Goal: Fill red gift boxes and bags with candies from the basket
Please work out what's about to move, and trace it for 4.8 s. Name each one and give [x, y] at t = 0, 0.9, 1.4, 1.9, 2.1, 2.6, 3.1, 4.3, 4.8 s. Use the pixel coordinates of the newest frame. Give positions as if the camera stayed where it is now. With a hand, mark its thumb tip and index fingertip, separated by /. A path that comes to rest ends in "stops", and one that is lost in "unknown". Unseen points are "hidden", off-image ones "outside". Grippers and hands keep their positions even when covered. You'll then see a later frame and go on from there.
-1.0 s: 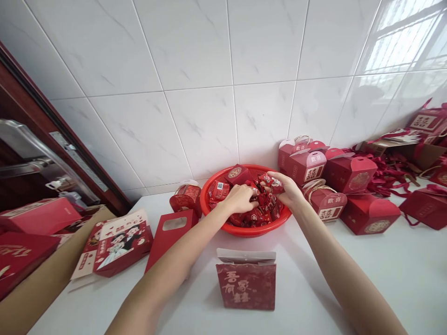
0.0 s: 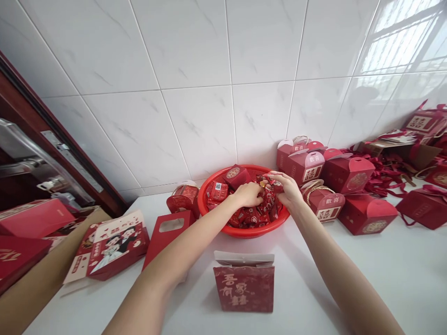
red patterned gift bag with gold characters: [244, 285] [244, 285] [244, 285] [244, 285] [244, 285] [244, 285] [249, 273] [247, 260] [247, 262]
handful of red wrapped candies: [275, 187] [273, 187] [262, 187] [270, 181] [274, 179] [281, 177] [292, 182] [249, 220] [247, 234]
left hand: [259, 200]/[260, 201] [254, 180]/[248, 186] [243, 185]/[243, 189] [245, 199]/[243, 200] [246, 204]/[244, 206] [244, 203]/[251, 202] [230, 240]/[224, 254] [234, 259]/[232, 245] [234, 263]/[239, 237]
right hand: [267, 176]/[273, 172] [264, 177]/[270, 173] [252, 186]/[254, 181] [255, 181]/[260, 175] [260, 179]/[265, 173] [265, 175]/[269, 171] [269, 183]/[274, 175] [246, 226]/[248, 231] [234, 240]/[241, 234]

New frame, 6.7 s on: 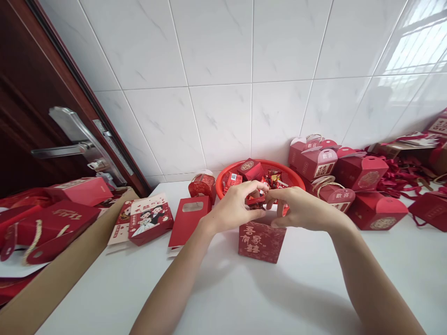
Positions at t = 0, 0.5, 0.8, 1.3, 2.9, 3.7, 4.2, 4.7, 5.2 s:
red patterned gift bag with gold characters: [261, 238] [261, 237] [258, 235] [254, 236] [428, 182] stops
plain red gift bag with window: [189, 222] [189, 222] [189, 222] [189, 222] [191, 225] [210, 246] [259, 285] [250, 270] [253, 268]
left hand: [267, 212]/[270, 194] [259, 213]/[256, 210] [246, 218]/[249, 209] [244, 206]/[244, 211] [186, 241]/[189, 216] [191, 242]/[206, 251] [275, 266]/[288, 282] [269, 244]/[271, 228] [266, 238]/[278, 233]
right hand: [273, 222]/[261, 210] [271, 219]/[262, 208] [274, 219]/[264, 195] [265, 208]/[283, 220] unknown

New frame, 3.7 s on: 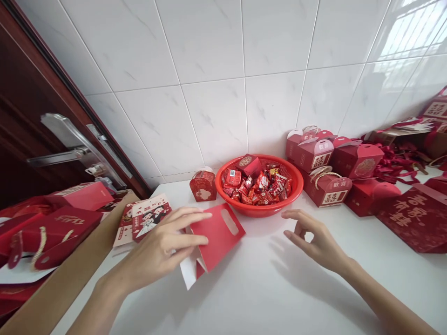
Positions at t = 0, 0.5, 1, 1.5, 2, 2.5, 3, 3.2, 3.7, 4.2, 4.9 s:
plain red gift bag with window: [213, 240] [262, 273] [253, 260] [256, 258] stops
left hand: [194, 237]/[209, 245] [276, 253]/[289, 268] [269, 234]/[270, 219] [266, 229]/[278, 224] [269, 209]/[275, 209] [258, 209]/[262, 200] [259, 208]/[259, 174] [259, 210]/[263, 185] [261, 207]/[272, 191] [264, 207]/[274, 194] [261, 198]/[269, 193]
right hand: [288, 230]/[283, 219] [275, 271]/[265, 241] [268, 264]/[273, 262] [272, 272]/[272, 267] [284, 268]/[282, 253] [263, 201]/[267, 197] [276, 178]/[273, 177] [275, 177]/[274, 176] [277, 169]/[273, 168] [271, 170]/[274, 163] [275, 161]/[280, 160]

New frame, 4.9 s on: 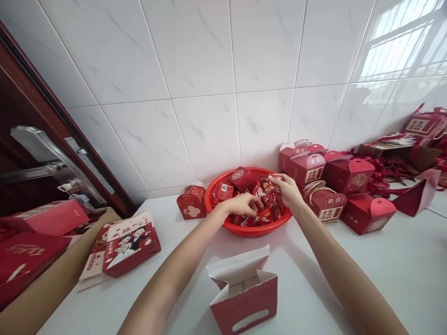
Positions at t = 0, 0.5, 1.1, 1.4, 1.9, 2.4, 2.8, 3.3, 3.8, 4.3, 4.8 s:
left hand: [254, 217]/[263, 211] [256, 196]/[257, 190] [260, 217]/[264, 210] [261, 227]/[270, 222] [263, 218]/[261, 216] [256, 196]/[258, 192] [252, 193]/[258, 184] [244, 191]/[251, 178] [253, 186]/[252, 176] [257, 184]/[259, 181] [256, 185]/[259, 181]
right hand: [267, 177]/[273, 176] [264, 182]/[267, 179] [266, 185]/[265, 181] [265, 185]/[265, 181] [271, 179]/[273, 176] [267, 182]/[268, 178] [266, 184]/[266, 180] [265, 185]/[265, 181] [260, 192]/[260, 183] [258, 195]/[259, 185] [262, 187]/[263, 182]

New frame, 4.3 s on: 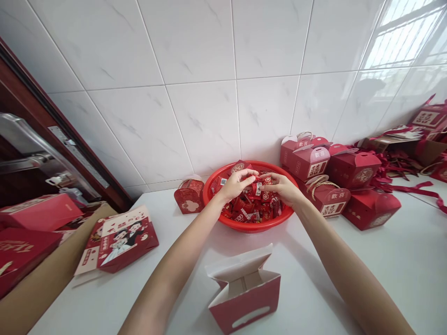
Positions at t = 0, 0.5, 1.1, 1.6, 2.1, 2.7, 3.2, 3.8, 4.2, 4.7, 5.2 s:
small red-orange wrapped candy: hidden hidden hidden hidden hidden hidden hidden hidden [242, 199] [234, 201] [200, 220]
left hand: [258, 178]/[259, 175] [257, 179]/[259, 175] [254, 223]/[249, 218] [256, 192]/[256, 185] [248, 192]/[256, 182] [260, 219]/[266, 209] [253, 203]/[260, 204] [255, 218]/[261, 218] [252, 188]/[250, 197] [245, 185]/[248, 191] [221, 197]/[229, 212]
right hand: [259, 189]/[260, 179] [262, 182]/[263, 176] [264, 181]/[264, 176] [264, 177]/[264, 175] [264, 180]/[266, 174] [270, 178]/[273, 168] [270, 179]/[271, 171] [269, 180]/[270, 172] [267, 183]/[265, 171] [251, 198]/[253, 187] [250, 197]/[253, 186]

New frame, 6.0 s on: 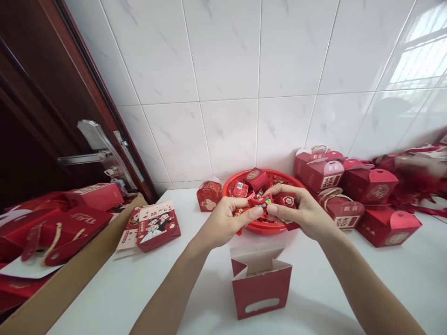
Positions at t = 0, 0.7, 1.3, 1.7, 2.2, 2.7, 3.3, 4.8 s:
plain red gift bag with window: [261, 284] [258, 251] [259, 251] [259, 251] [259, 251] [258, 249] [256, 251] [258, 229]
bunch of red candy packets: [281, 204] [288, 205] [281, 208] [282, 207] [283, 205] [276, 204] [263, 215] [257, 245]
small red-orange wrapped candy: [242, 218] [231, 214] [236, 206] [244, 218] [249, 215] hidden hidden hidden
left hand: [266, 208]/[257, 226] [248, 220]/[239, 233] [250, 200]/[248, 212] [246, 219]/[263, 208] [255, 220]/[265, 202] [253, 231]/[255, 221] [250, 238]/[257, 220] [244, 195]/[244, 194]
right hand: [267, 207]/[265, 200] [271, 211]/[272, 207] [261, 206]/[265, 207] [261, 210]/[267, 209] [265, 201]/[270, 204] [255, 201]/[265, 203] [260, 200]/[262, 205] [272, 192]/[266, 198]

